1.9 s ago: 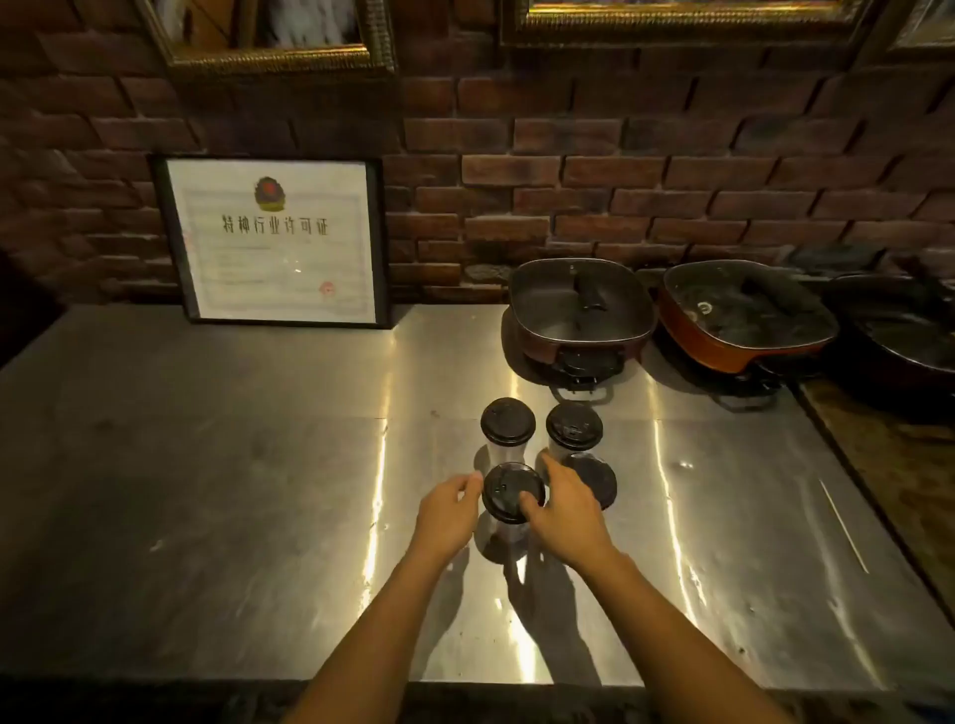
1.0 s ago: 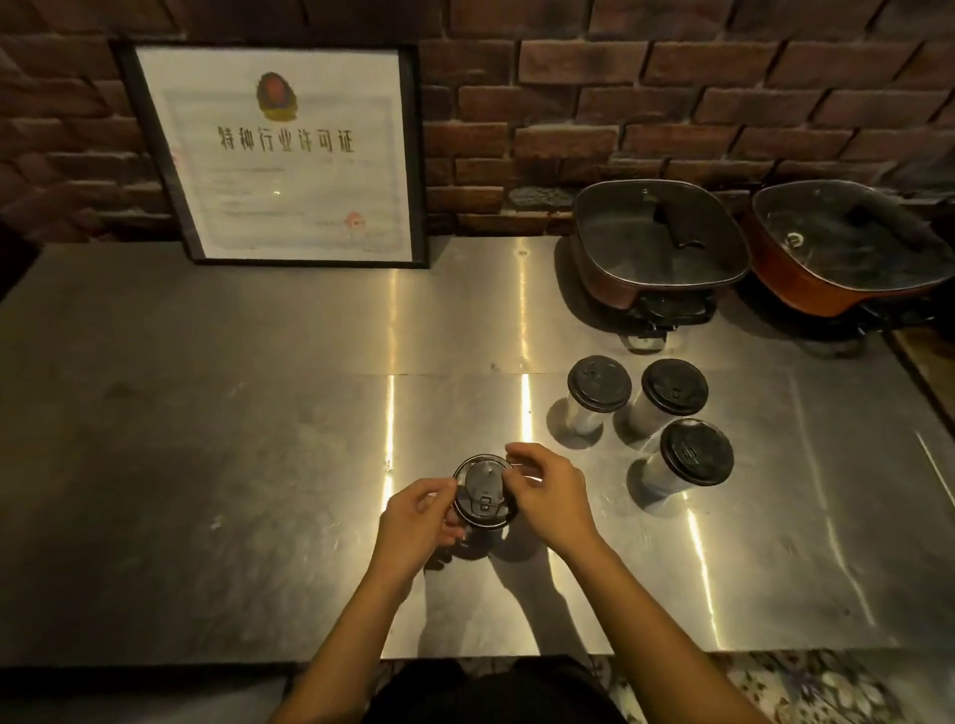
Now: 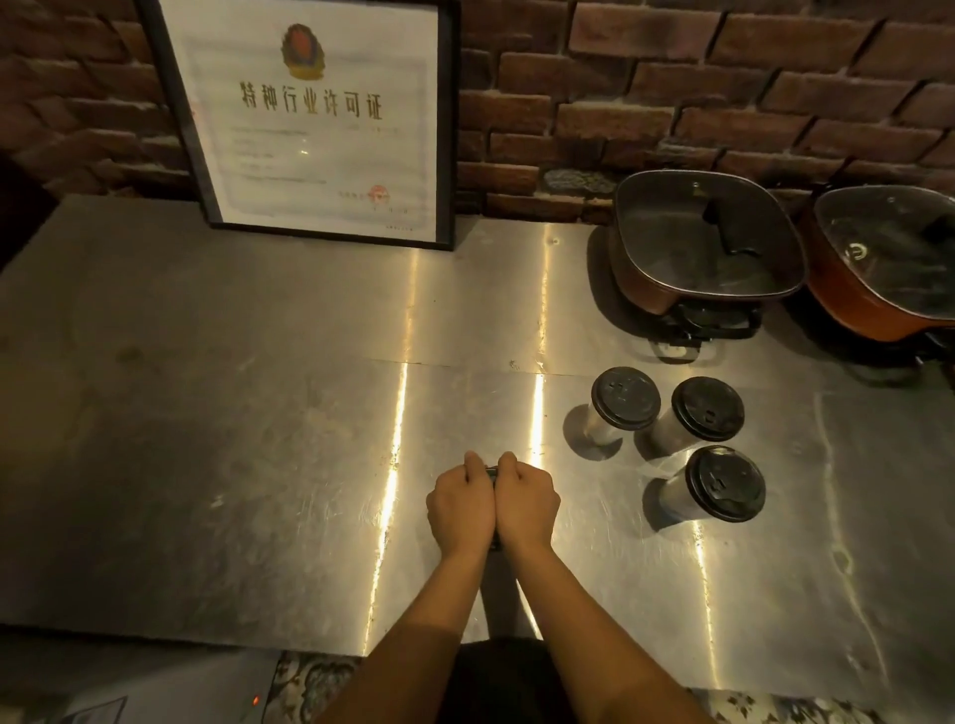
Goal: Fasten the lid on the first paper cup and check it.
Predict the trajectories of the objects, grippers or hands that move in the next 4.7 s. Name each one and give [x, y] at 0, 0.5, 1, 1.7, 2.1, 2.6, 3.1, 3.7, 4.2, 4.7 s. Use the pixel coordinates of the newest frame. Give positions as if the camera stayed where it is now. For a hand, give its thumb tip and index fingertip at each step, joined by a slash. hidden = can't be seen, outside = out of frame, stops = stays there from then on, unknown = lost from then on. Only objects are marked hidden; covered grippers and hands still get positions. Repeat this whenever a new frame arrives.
white paper cup with black lid: [494, 505] [495, 521] [497, 513] [472, 506] [491, 509] [516, 512] [515, 520] [513, 505] [519, 496] [525, 500]
left hand: [463, 455]/[491, 476] [537, 450]/[513, 452] [473, 444]/[495, 481] [429, 418]/[453, 411] [428, 439]/[452, 441] [471, 486]/[473, 483] [465, 491]/[467, 475] [455, 480]/[457, 462] [459, 473]/[459, 453] [462, 490]/[466, 458]
right hand: [509, 455]/[483, 478] [535, 492]/[519, 489] [509, 458]/[487, 489] [438, 521]/[448, 467] [437, 512]/[452, 469] [551, 458]/[545, 470] [553, 479]/[542, 473] [551, 469]/[546, 449] [562, 464]/[557, 437] [572, 473]/[564, 443]

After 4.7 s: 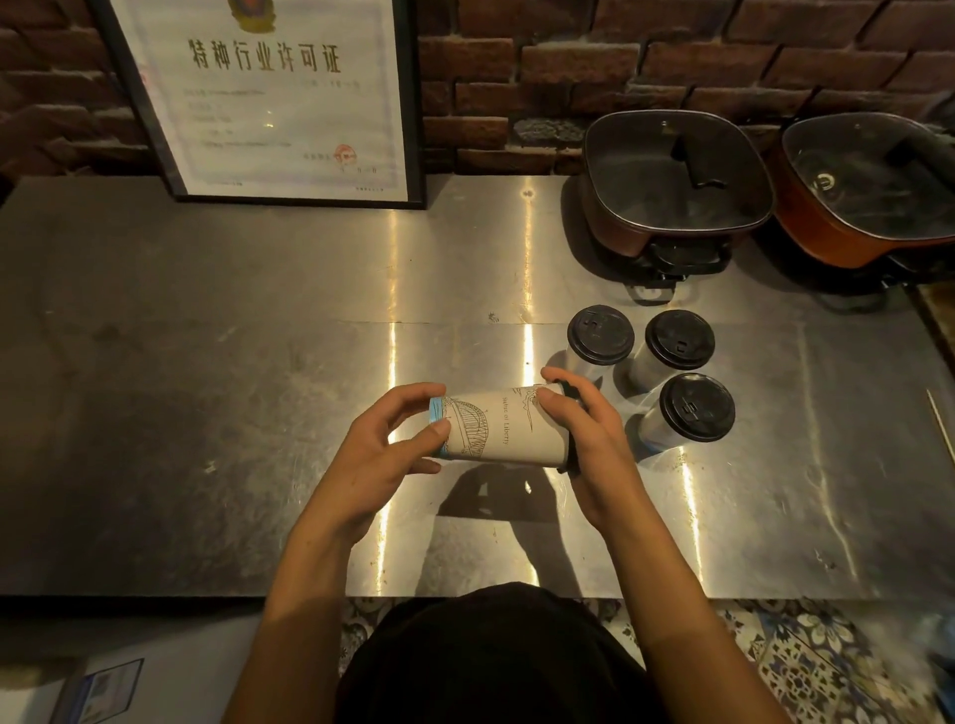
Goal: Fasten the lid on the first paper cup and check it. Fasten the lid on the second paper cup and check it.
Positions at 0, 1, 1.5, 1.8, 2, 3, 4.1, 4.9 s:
white paper cup with black lid: [501, 425] [509, 421] [504, 420] [504, 423] [505, 426] [520, 431] [372, 435] [362, 439]
left hand: [440, 420]/[442, 392] [448, 424]/[438, 376] [434, 406]/[437, 384] [435, 410]/[437, 385] [441, 426]/[441, 387] [504, 390]/[498, 356] [328, 432]/[338, 429] [461, 354]/[463, 343]
right hand: [543, 394]/[537, 371] [558, 383]/[544, 369] [552, 385]/[541, 368] [551, 386]/[543, 367] [554, 391]/[544, 371] [560, 409]/[513, 410] [376, 421]/[382, 394] [547, 375]/[543, 362]

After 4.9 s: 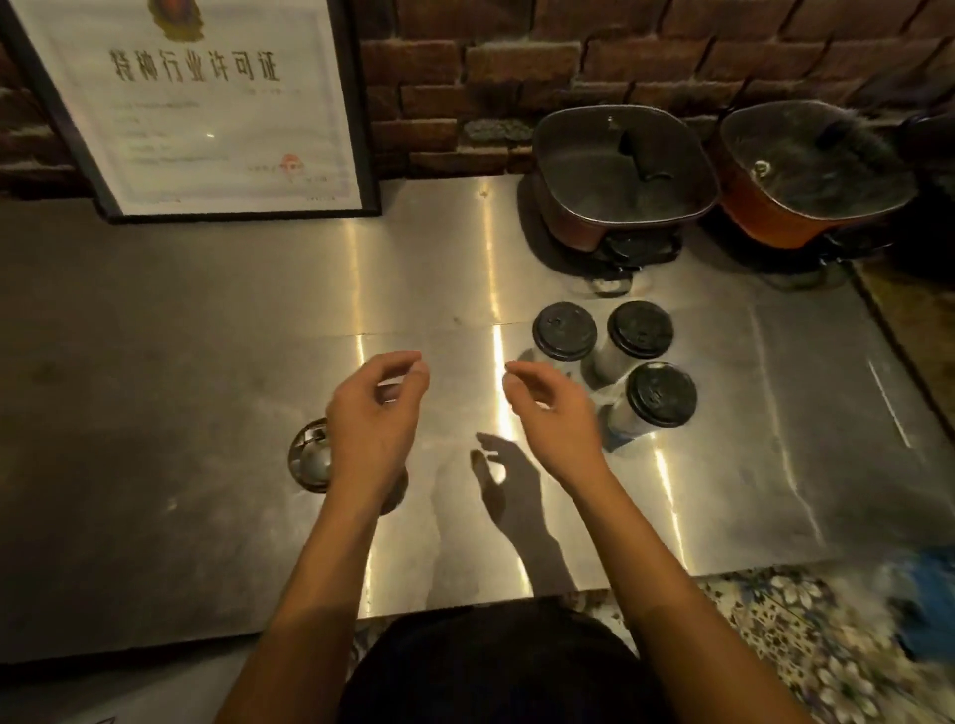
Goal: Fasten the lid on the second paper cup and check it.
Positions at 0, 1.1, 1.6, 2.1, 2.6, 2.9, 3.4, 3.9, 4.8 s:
white paper cup with black lid: [652, 402] [558, 438] [514, 458] [513, 460] [513, 459] [513, 460] [509, 468] [515, 467] [500, 465]
left hand: [419, 365]/[420, 354] [542, 423]/[537, 431] [492, 448]/[491, 454] [487, 399]/[510, 421] [485, 410]/[514, 426] [509, 398]/[524, 438] [482, 392]/[502, 424] [490, 413]/[511, 433] [477, 400]/[500, 414]
right hand: [509, 378]/[504, 365] [574, 399]/[568, 390] [523, 420]/[523, 406] [518, 400]/[499, 430] [520, 414]/[502, 438] [534, 417]/[511, 433] [534, 407]/[521, 412] [524, 417]/[507, 434] [481, 480]/[489, 431]

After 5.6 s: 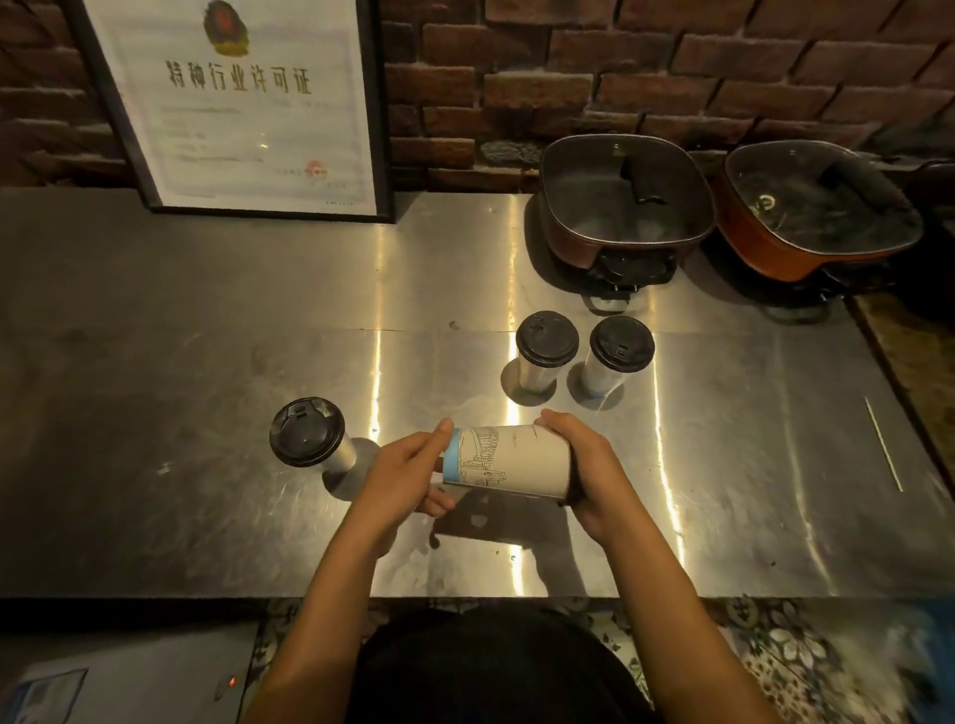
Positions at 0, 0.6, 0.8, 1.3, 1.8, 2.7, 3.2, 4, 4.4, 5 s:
white paper cup with black lid: [510, 460] [490, 447] [488, 443] [483, 438] [485, 432] [490, 432] [491, 431] [490, 428] [513, 440] [506, 430]
left hand: [445, 422]/[459, 439] [430, 425]/[435, 420] [426, 423]/[431, 413] [426, 422]/[424, 395] [429, 420]/[432, 393] [434, 421]/[435, 394] [438, 423]/[436, 398] [432, 411]/[430, 392] [517, 402]/[507, 364] [452, 391]/[465, 375]
right hand: [545, 413]/[532, 429] [526, 404]/[518, 402] [519, 400]/[515, 395] [519, 400]/[513, 387] [519, 396]/[514, 380] [526, 394]/[521, 381] [527, 389]/[523, 377] [528, 384]/[525, 375] [533, 410]/[505, 415] [541, 430]/[524, 400]

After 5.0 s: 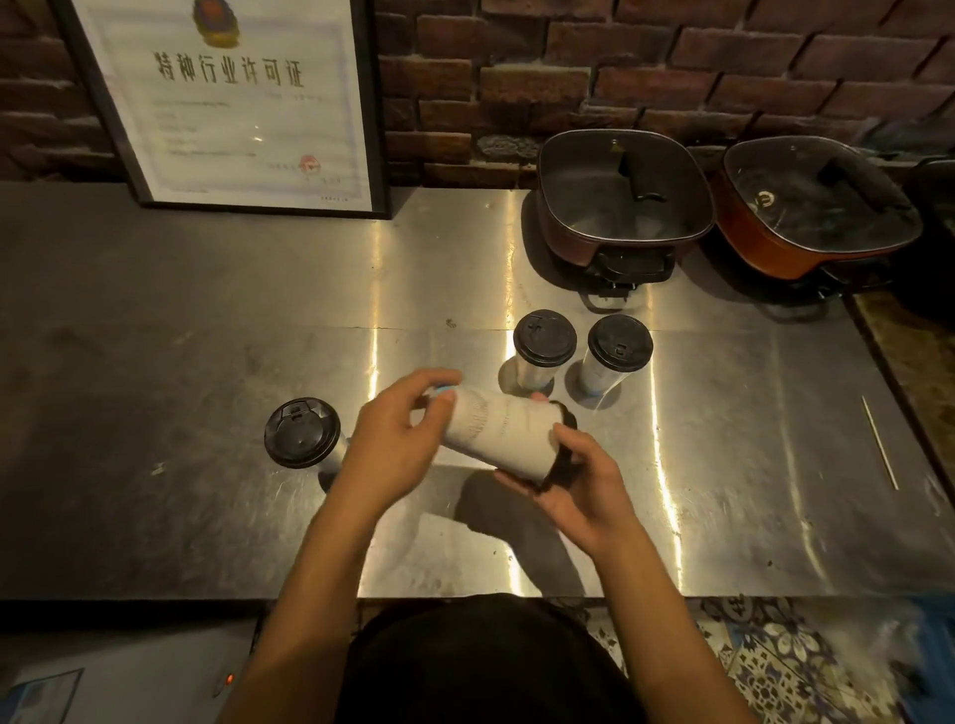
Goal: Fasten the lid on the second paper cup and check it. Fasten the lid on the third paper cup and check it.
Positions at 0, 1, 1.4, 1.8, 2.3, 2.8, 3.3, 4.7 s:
white paper cup with black lid: [504, 431] [405, 425] stops
white paper cup with black lid: [543, 348] [543, 348] [543, 348] [541, 346] [532, 383] [528, 478] [529, 484] [537, 485]
left hand: [450, 393]/[463, 377] [386, 437]/[389, 423] [380, 445]/[363, 430] [517, 323]/[508, 320] [516, 373]/[517, 368] [504, 457]/[501, 442] [508, 415]/[524, 432] [517, 427]/[537, 449]
right hand: [540, 434]/[523, 402] [366, 453]/[419, 388] [428, 473]/[468, 382] [528, 369]/[561, 306] [512, 400]/[551, 358] [518, 499]/[551, 446] [536, 418]/[512, 456] [545, 426]/[530, 462]

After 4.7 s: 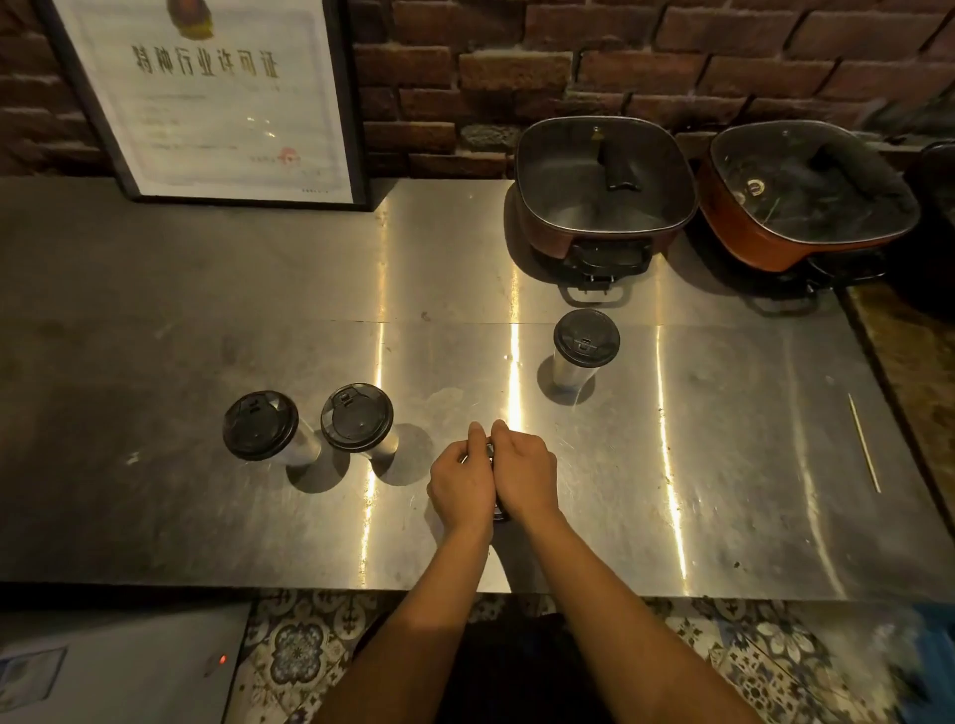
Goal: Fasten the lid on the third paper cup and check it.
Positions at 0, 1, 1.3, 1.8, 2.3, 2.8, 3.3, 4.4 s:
white paper cup with black lid: [494, 481] [475, 487] [479, 479] [532, 471] [524, 460] [522, 448] [525, 439] [517, 444]
left hand: [471, 423]/[493, 445] [436, 410]/[472, 428] [452, 417]/[477, 433] [472, 436]/[474, 446] [463, 440]/[468, 430] [458, 435]/[464, 418] [464, 433]/[465, 411] [461, 445]/[461, 410]
right hand: [501, 422]/[482, 458] [457, 506]/[453, 464] [457, 496]/[456, 449] [565, 427]/[553, 447] [558, 416]/[549, 422] [554, 405]/[546, 411] [559, 398]/[549, 404] [549, 402]/[540, 400]

